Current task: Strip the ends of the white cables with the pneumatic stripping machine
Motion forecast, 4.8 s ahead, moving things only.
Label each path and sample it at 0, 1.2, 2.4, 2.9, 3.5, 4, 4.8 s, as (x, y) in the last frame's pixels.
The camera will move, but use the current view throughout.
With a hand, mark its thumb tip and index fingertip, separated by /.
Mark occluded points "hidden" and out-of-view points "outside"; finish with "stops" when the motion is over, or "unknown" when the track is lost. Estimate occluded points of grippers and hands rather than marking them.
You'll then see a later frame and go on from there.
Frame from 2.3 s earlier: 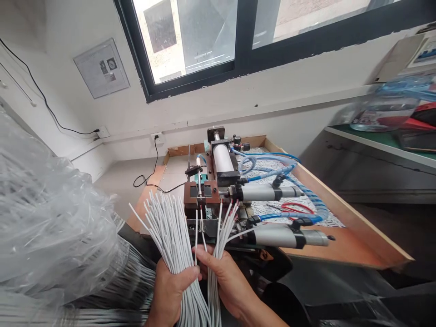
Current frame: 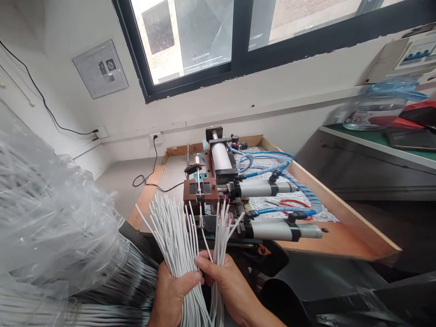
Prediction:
thick bundle of white cables: (181, 254) (176, 246) (177, 251) (173, 249) (176, 249) (177, 252) (175, 248)
bundle of red-tipped white cables: (219, 254) (225, 245) (222, 254) (222, 245) (224, 245) (226, 255) (227, 251)
left hand: (200, 274)/(199, 259) (194, 256)/(190, 252) (196, 265)/(195, 253) (194, 263)/(187, 252) (195, 262)/(191, 254) (197, 267)/(195, 252) (193, 259)/(191, 254)
right hand: (199, 256)/(198, 262) (206, 238)/(206, 246) (202, 248)/(202, 256) (204, 237)/(204, 245) (206, 239)/(206, 247) (204, 249)/(205, 257) (206, 243)/(206, 250)

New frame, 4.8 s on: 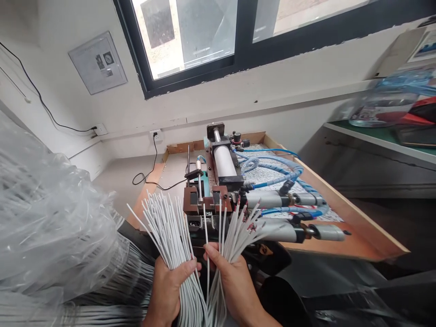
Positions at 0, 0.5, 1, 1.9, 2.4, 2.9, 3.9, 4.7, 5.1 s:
thick bundle of white cables: (175, 250) (177, 248) (174, 244) (175, 251) (171, 252) (169, 259) (166, 245) (170, 241) (168, 238)
bundle of red-tipped white cables: (229, 253) (219, 250) (225, 245) (230, 255) (231, 254) (248, 279) (230, 253) (229, 246) (226, 241)
left hand: (195, 261)/(192, 256) (200, 261)/(197, 252) (195, 253)/(191, 247) (197, 264)/(193, 256) (193, 263)/(189, 255) (190, 267)/(187, 261) (187, 252)/(182, 246) (191, 248)/(185, 243) (190, 247)/(183, 240)
right hand: (208, 245)/(207, 251) (200, 249)/(201, 254) (207, 234)/(208, 239) (209, 249)/(209, 256) (211, 250)/(210, 256) (225, 281)/(223, 286) (209, 248)/(209, 251) (208, 239)/(206, 242) (207, 235)/(206, 239)

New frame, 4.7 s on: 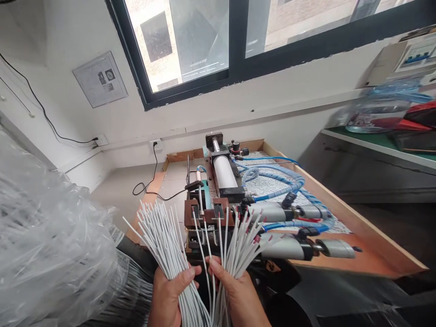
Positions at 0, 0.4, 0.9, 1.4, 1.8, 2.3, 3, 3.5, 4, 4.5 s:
thick bundle of white cables: (171, 260) (169, 256) (174, 263) (184, 277) (175, 271) (175, 268) (177, 267) (178, 267) (176, 268) (177, 275)
bundle of red-tipped white cables: (233, 266) (230, 260) (232, 264) outside outside outside hidden hidden hidden hidden
bundle of red-tipped white cables: hidden hidden hidden hidden (211, 264) (210, 260) (231, 264) (221, 270) (229, 267) (232, 279)
left hand: (193, 268)/(186, 261) (192, 266)/(184, 258) (195, 274)/(189, 265) (207, 295)/(200, 284) (200, 281)/(196, 275) (199, 278)/(194, 273) (199, 276)/(195, 271) (203, 278)/(199, 273) (199, 276)/(194, 267) (201, 284)/(197, 277)
right hand: (210, 258)/(208, 261) (210, 253)/(208, 258) (211, 258)/(208, 264) (291, 294)/(283, 276) (209, 264)/(208, 282) (210, 258)/(203, 266) (209, 253)/(208, 265) (202, 261)/(200, 274) (208, 255)/(207, 267) (210, 266)/(209, 280)

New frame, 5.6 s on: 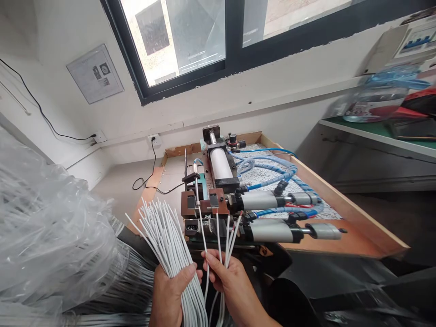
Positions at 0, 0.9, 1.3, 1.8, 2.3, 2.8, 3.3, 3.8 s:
bundle of red-tipped white cables: (225, 259) (228, 259) (217, 252) (226, 251) (223, 255) (226, 250) (218, 246) (228, 255)
left hand: (194, 264)/(191, 263) (194, 265)/(190, 261) (197, 266)/(194, 260) (195, 260)/(190, 258) (198, 262)/(195, 258) (195, 260)/(190, 255) (199, 263)/(196, 255) (199, 266)/(194, 257)
right hand: (206, 251)/(202, 259) (203, 253)/(203, 268) (198, 250)/(196, 262) (206, 243)/(207, 259) (200, 246)/(200, 259) (205, 243)/(206, 256) (200, 242)/(201, 253) (206, 248)/(207, 262)

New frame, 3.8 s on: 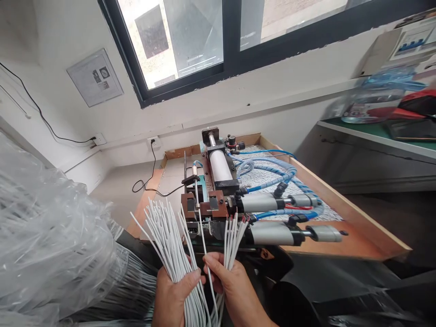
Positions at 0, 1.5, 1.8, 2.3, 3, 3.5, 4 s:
bundle of red-tipped white cables: (228, 260) (224, 252) (221, 249) (227, 257) (222, 249) (228, 263) (219, 257)
right hand: (206, 253)/(207, 267) (204, 244)/(205, 253) (202, 242)/(204, 254) (208, 249)/(203, 255) (203, 240)/(202, 249) (206, 254)/(205, 266) (200, 255)/(200, 266)

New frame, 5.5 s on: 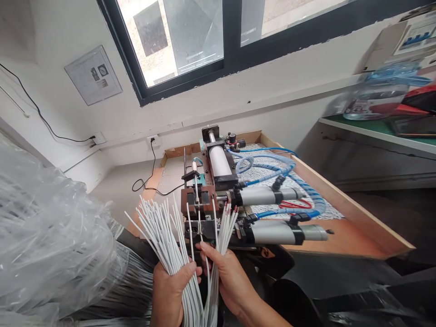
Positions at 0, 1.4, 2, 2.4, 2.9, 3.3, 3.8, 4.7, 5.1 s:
thick bundle of white cables: (172, 254) (165, 251) (172, 258) (170, 258) (174, 261) (174, 265) (173, 265) (171, 260) (173, 263)
bundle of red-tipped white cables: (221, 249) (225, 248) (227, 260) (232, 261) (221, 258) (237, 277) (233, 267) (221, 253) (233, 273)
left hand: (195, 261)/(191, 256) (190, 256)/(181, 249) (195, 266)/(193, 260) (192, 262)/(188, 258) (197, 269)/(195, 261) (196, 271)/(192, 268) (198, 272)/(193, 268) (196, 266)/(191, 260) unknown
right hand: (202, 243)/(201, 253) (207, 239)/(207, 247) (205, 251)/(203, 263) (209, 254)/(208, 265) (200, 254)/(200, 264) (214, 267)/(213, 274) (211, 260)/(208, 267) (203, 247)/(201, 257) (208, 265)/(208, 274)

